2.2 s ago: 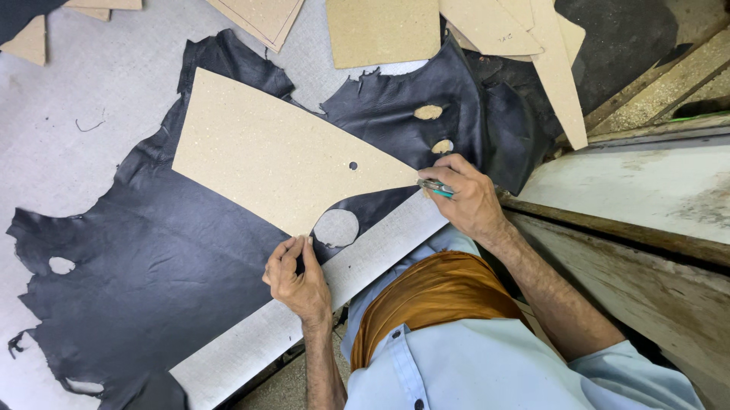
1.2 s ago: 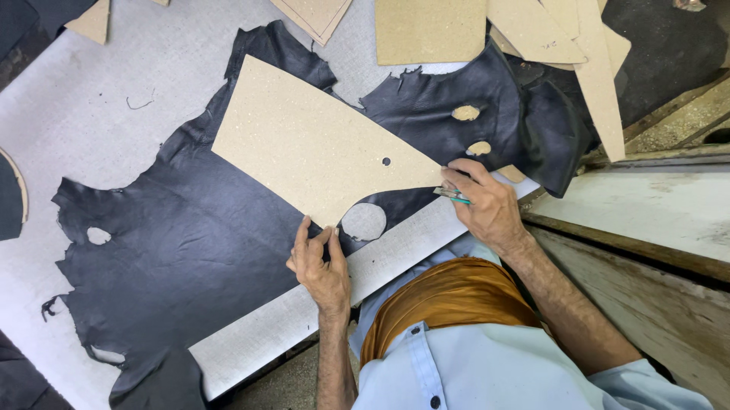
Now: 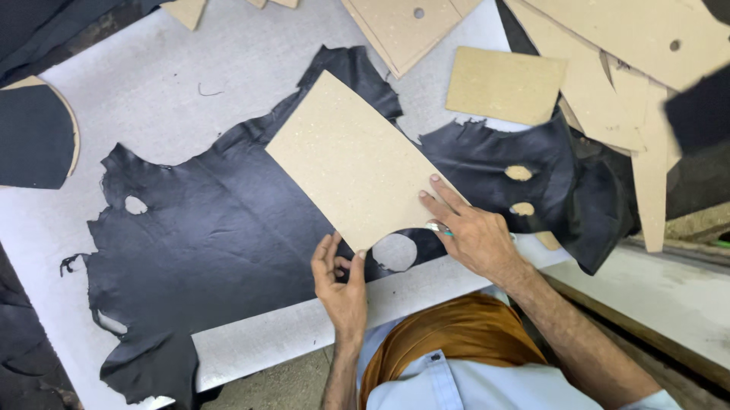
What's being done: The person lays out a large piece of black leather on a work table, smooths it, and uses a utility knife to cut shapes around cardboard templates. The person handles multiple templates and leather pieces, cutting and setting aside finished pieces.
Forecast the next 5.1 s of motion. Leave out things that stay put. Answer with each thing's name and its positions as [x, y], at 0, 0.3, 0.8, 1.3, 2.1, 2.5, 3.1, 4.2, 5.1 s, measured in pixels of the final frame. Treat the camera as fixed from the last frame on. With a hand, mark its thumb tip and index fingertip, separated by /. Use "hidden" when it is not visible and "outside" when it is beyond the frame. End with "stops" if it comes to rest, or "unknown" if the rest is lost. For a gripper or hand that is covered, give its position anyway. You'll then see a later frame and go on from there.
large pointed cardboard template: [356, 162] [371, 157] [480, 152] [385, 173] [460, 166] [441, 186] [377, 171] [357, 166] [358, 161]
teal utility knife: [443, 229] [458, 226] [464, 233] [470, 240] [493, 246] [477, 244] [472, 239] [542, 229] [424, 144]
left hand: [361, 255]/[328, 237] [406, 281]/[373, 257] [453, 309]/[466, 293] [383, 289]/[358, 258] [429, 308]/[436, 288] [418, 310]/[423, 289] [383, 276]/[355, 244] [345, 221]/[344, 184] [409, 189]/[345, 121]
right hand: [433, 229]/[423, 197] [443, 227]/[435, 194] [476, 240]/[475, 226] [453, 239]/[446, 205] [478, 246]/[468, 220] [467, 246]/[457, 211] [453, 236]/[447, 205] [519, 221]/[535, 195] [420, 148]/[425, 134]

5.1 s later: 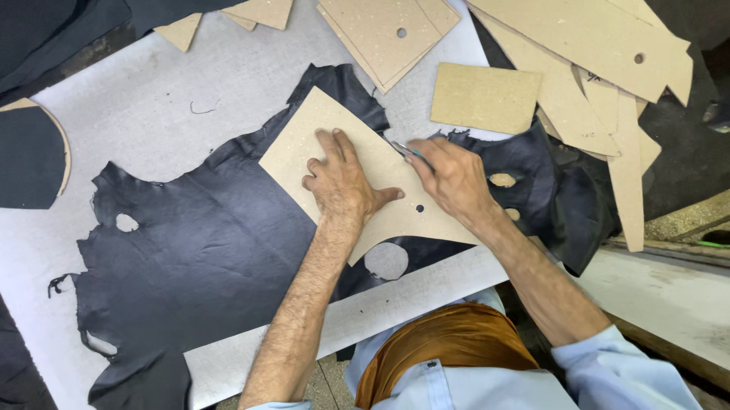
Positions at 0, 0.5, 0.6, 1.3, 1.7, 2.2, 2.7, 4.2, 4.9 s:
teal utility knife: [413, 155] [331, 89] [332, 90] [432, 190] [495, 253] [493, 273] [484, 251] [327, 115] [404, 7]
left hand: [400, 199]/[336, 135] [410, 202]/[344, 136] [411, 205]/[345, 139] [402, 204]/[336, 137] [399, 202]/[331, 136] [426, 232]/[450, 209] [427, 250]/[466, 235] [404, 208]/[361, 175] [396, 206]/[348, 168]
right hand: [410, 159]/[413, 145] [337, 95]/[338, 81] [340, 97]/[338, 84] [412, 176]/[404, 152] [498, 263]/[499, 248] [482, 270]/[494, 259] [473, 263]/[485, 253] [297, 170]/[288, 172] [366, 76]/[352, 72]

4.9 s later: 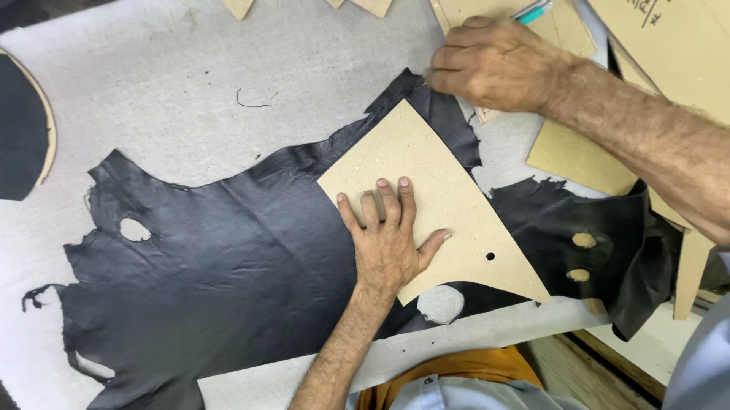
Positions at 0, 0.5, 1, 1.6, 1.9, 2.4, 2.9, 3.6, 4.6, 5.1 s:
large pointed cardboard template: [424, 205] [424, 205] [424, 205] [424, 205] [424, 205] [424, 205] [424, 205] [424, 205] [440, 206] [615, 144]
teal utility knife: [529, 14] [412, 246] [413, 275] [415, 305] [415, 319] [481, 273] [505, 268] [607, 332] [551, 288] [615, 310]
left hand: [446, 233]/[402, 183] [380, 167]/[418, 133] [397, 164]/[451, 122] [399, 239]/[427, 145] [409, 251]/[420, 147] [399, 270]/[427, 170] [397, 274]/[423, 179] [387, 274]/[413, 181] [453, 308]/[426, 247] [270, 167]/[231, 130]
right hand: [451, 84]/[437, 76] [405, 249]/[401, 230] [341, 204]/[345, 202] [390, 288]/[387, 274] [422, 339]/[421, 320] [430, 311]/[418, 298] [442, 299]/[435, 286] [538, 311]/[534, 292] [522, 285]/[516, 276] [611, 250]/[605, 255]

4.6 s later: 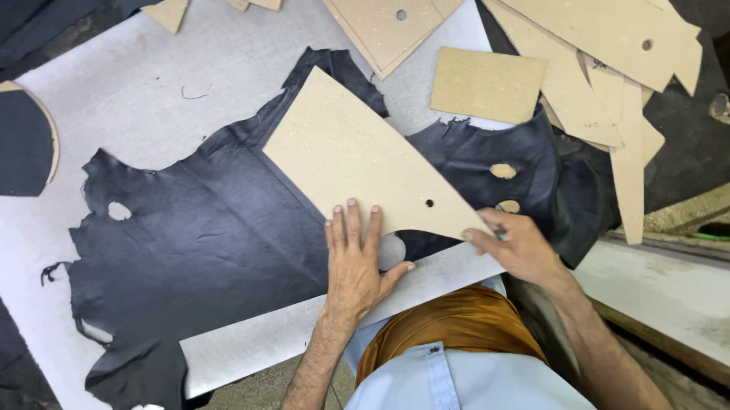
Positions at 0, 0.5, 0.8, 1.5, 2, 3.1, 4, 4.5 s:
large pointed cardboard template: [359, 159] [521, 85] [526, 88] [529, 87] [518, 82] [484, 119] stops
teal utility knife: [500, 233] [582, 253] [584, 255] [583, 255] [578, 252] hidden hidden [395, 205]
large black leather hide: [222, 239] [238, 242] [237, 247] [202, 251] [202, 251] [202, 251] [404, 62] [380, 92]
tapered black leather piece: hidden [338, 174] [338, 174] [347, 176] [354, 180] [255, 394] [253, 375] [205, 209]
left hand: [411, 266]/[374, 210] [234, 159]/[198, 132] [230, 165]/[214, 165] [299, 166]/[267, 135] [310, 157]/[295, 162] outside/[218, 394] [240, 400]/[250, 390] [168, 260]/[128, 253]
right hand: [470, 234]/[469, 229] [565, 194]/[564, 202] [569, 196]/[568, 204] [570, 196]/[570, 203] [559, 190]/[558, 202] [350, 219]/[344, 215] [471, 42]/[484, 32] [365, 207]/[368, 179]

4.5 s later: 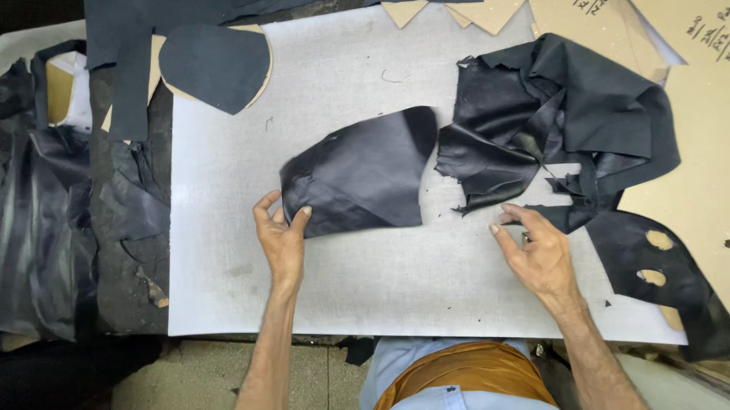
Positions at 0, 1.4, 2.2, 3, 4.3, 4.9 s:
teal utility knife: [526, 238] [352, 146] [315, 122] [438, 229] [493, 277] [381, 157]
tapered black leather piece: [363, 177] [351, 196] stops
rounded cardboard template: [260, 85] [260, 85] [247, 87] [352, 208] stops
rounded dark leather piece: [214, 66] [226, 69] [230, 68] [216, 116] stops
left hand: [307, 208]/[279, 189] [267, 120]/[228, 83] [229, 98]/[225, 85] [316, 255]/[304, 218] [334, 276]/[311, 221] [394, 240]/[382, 189]
right hand: [495, 229]/[505, 206] [310, 95]/[318, 70] [276, 70]/[292, 56] [404, 191]/[409, 179] [461, 266]/[479, 253] [390, 166]/[385, 156]

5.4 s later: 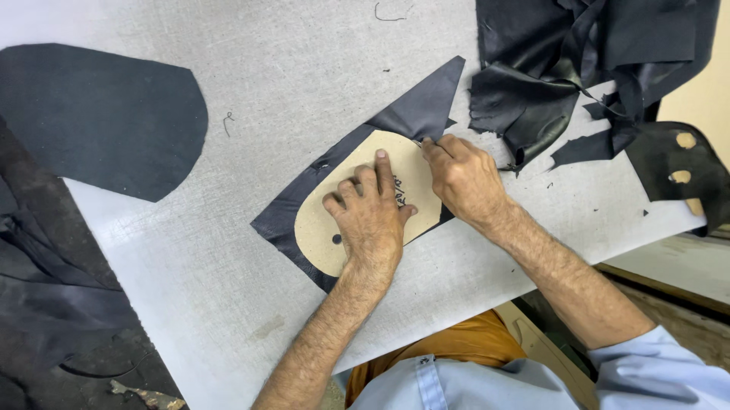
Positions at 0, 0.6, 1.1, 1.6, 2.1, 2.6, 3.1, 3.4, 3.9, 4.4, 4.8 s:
teal utility knife: [423, 143] [443, 231] [496, 248] [421, 251] [541, 161] [415, 124] [362, 154] [436, 101] [449, 128] [344, 251] hidden
left hand: [412, 212]/[381, 160] [407, 213]/[377, 158] [358, 210]/[385, 160] [362, 220]/[390, 164] [358, 232]/[390, 170] [392, 254]/[392, 191] [398, 252]/[395, 204] [391, 254]/[394, 200] [379, 237]/[386, 188] [365, 190]/[413, 148] [385, 199]/[423, 153]
right hand: [438, 155]/[429, 141] [453, 251]/[450, 236] [430, 259]/[422, 249] [370, 286]/[363, 276] [482, 202]/[469, 198] [365, 179]/[348, 169] [325, 210]/[320, 207] [379, 148]/[364, 147] [431, 140]/[427, 126] [337, 257]/[342, 240] [324, 232]/[325, 234]

